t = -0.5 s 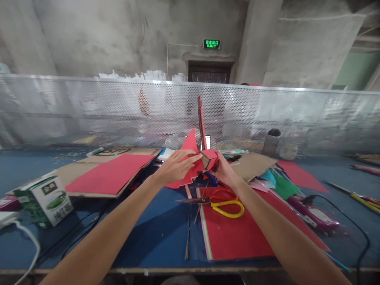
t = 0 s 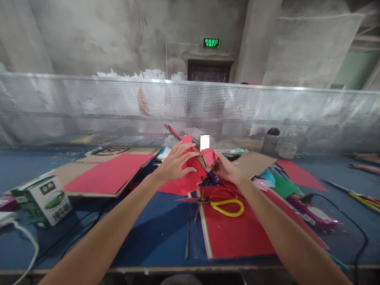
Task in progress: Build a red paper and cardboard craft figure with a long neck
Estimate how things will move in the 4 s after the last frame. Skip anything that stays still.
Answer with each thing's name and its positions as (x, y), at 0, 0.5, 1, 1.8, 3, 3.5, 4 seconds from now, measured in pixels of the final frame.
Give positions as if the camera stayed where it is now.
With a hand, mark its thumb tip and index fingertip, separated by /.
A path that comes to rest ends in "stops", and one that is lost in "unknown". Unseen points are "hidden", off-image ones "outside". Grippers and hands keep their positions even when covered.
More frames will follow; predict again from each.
red paper and cardboard figure with long neck: (208, 157) (211, 162) (208, 164) (212, 161) (217, 171) stops
red paper sheet with stepped cut edge: (183, 174) (181, 173) (175, 178) (182, 182) stops
left hand: (197, 170)/(199, 155) (198, 174)/(205, 154) (191, 167)/(189, 146) (189, 175)/(189, 167) (183, 176)/(184, 176) (183, 186)/(180, 185) (177, 184)/(179, 184)

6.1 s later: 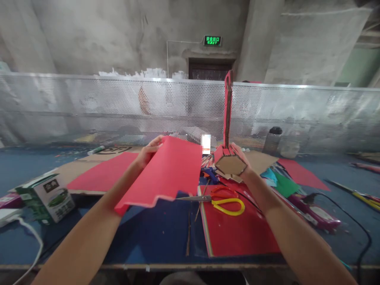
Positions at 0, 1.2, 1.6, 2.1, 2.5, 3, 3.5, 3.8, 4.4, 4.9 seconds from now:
red paper and cardboard figure with long neck: (229, 160) (219, 156) (218, 158) (216, 157) (214, 160) (214, 161) (217, 160) (218, 157) (215, 161) (208, 163)
red paper sheet with stepped cut edge: (166, 173) (187, 201) (181, 197) (188, 197) (186, 198) (188, 202) (195, 198) (198, 198) (190, 201) (175, 196)
left hand: (167, 149)/(169, 148) (195, 168)/(196, 170) (194, 159)/(193, 165) (201, 163)/(195, 164) (199, 162)/(199, 159) (200, 165)/(200, 160) (202, 160)/(199, 160) (202, 158)/(200, 159) (202, 166)/(200, 163) (189, 159)/(191, 160)
right hand: (230, 144)/(218, 148) (228, 147)/(220, 149) (223, 150)/(215, 152) (220, 151)/(214, 155) (219, 152)/(211, 157) (218, 152)/(212, 158) (221, 152)/(213, 157) (221, 151)/(213, 156) (219, 152)/(213, 159) (214, 154)/(206, 157)

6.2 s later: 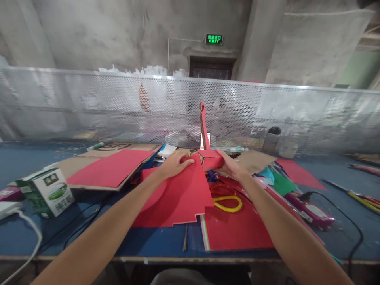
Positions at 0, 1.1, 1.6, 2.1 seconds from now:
red paper and cardboard figure with long neck: (209, 158) (216, 151) (215, 152) (214, 153)
red paper sheet with stepped cut edge: (177, 195) (178, 200) (170, 201) (170, 201)
left hand: (194, 160)/(187, 162) (194, 167)/(196, 164) (112, 209)/(111, 202) unknown
right hand: (217, 150)/(209, 154) (228, 144)/(223, 146) stops

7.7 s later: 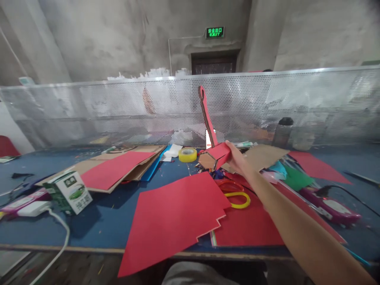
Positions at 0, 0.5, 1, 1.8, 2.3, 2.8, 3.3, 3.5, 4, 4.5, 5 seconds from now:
red paper sheet with stepped cut edge: (172, 218) (172, 218) (172, 218) (175, 183) (185, 172) (174, 189) (177, 188) (180, 188) (177, 191) (178, 191) (179, 209)

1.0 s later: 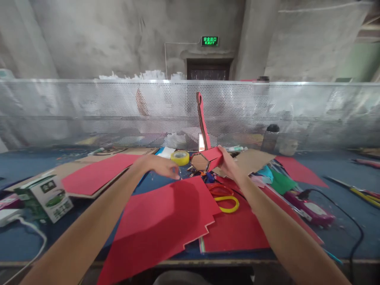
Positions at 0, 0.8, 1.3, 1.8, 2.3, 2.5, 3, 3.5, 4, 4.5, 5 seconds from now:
red paper and cardboard figure with long neck: (207, 158) (210, 156) (209, 162) (205, 165) (206, 164) (206, 165) (208, 165) (206, 163) (204, 161) (199, 159) (191, 156)
red paper sheet with stepped cut edge: (163, 222) (165, 189) (176, 177) (164, 195) (167, 194) (170, 193) (166, 196) (168, 197) (168, 215) (172, 216) (177, 215)
left hand: (177, 181)/(175, 178) (172, 164)/(181, 163) (181, 151)/(177, 152) (190, 162)/(195, 162) (193, 178)/(197, 160) (195, 180)/(197, 159) (192, 171)/(189, 170) (195, 172)/(194, 169) (196, 167)/(198, 158) (190, 165)/(193, 158) (186, 159)/(188, 154)

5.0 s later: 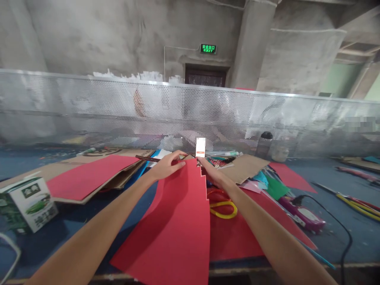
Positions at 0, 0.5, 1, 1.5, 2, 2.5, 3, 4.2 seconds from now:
red paper sheet with stepped cut edge: (175, 222) (176, 221) (178, 221) (178, 222) (175, 222) (176, 221) (176, 221) (167, 222)
left hand: (185, 163)/(187, 157) (185, 162)/(188, 156) (188, 165)/(189, 157) (188, 165)/(189, 157) (187, 165)/(189, 157) (187, 165)/(189, 157) (190, 164)/(191, 154) (188, 166)/(199, 157)
right hand: (198, 157)/(192, 160) (195, 163)/(193, 156) (196, 165)/(194, 157) (195, 166)/(195, 156) stops

